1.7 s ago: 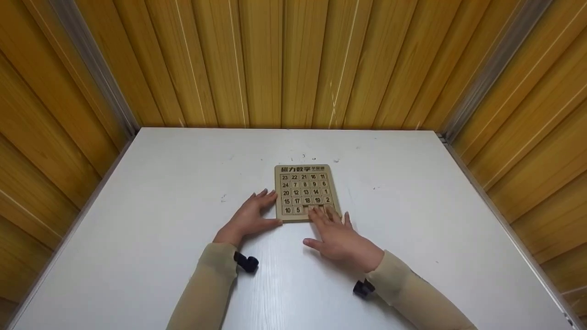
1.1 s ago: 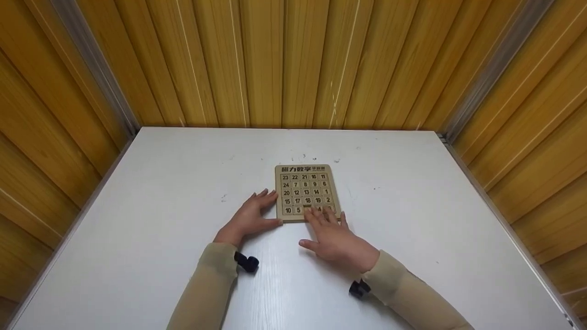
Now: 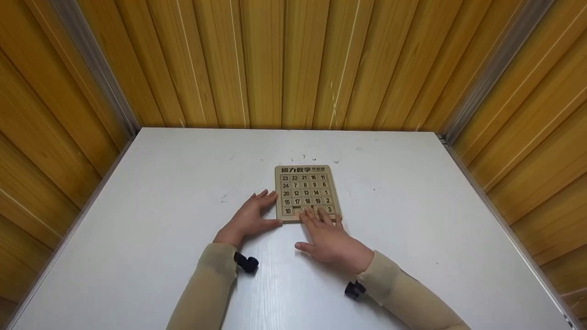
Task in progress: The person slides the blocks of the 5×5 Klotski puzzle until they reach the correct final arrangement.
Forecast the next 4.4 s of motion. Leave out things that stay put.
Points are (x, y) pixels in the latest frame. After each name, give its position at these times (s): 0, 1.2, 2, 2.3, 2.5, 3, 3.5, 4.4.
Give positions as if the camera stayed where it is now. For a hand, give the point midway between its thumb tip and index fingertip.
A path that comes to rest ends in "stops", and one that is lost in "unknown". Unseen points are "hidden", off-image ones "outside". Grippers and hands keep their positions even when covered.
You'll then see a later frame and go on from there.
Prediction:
right hand: (303, 231) (288, 225) (299, 224) (298, 223) (294, 218) (289, 211) (290, 218) unknown

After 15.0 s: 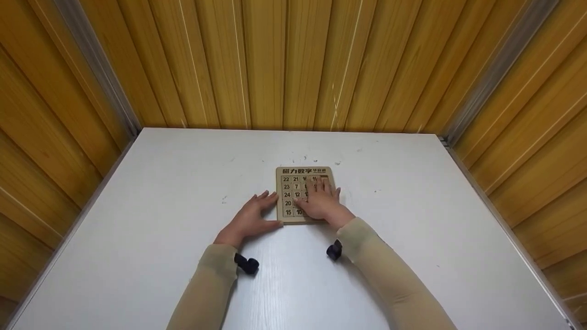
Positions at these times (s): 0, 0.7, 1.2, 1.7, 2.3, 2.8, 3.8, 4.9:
right hand: (306, 190) (317, 194) (316, 194) (316, 191) (320, 208) (319, 204) (321, 209) (320, 210)

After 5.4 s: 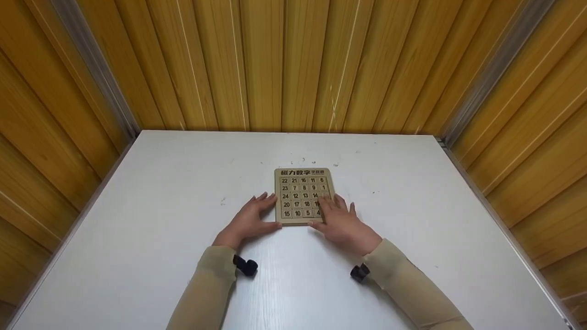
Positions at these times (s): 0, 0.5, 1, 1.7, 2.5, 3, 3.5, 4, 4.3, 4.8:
right hand: (320, 212) (324, 224) (324, 223) (319, 218) unknown

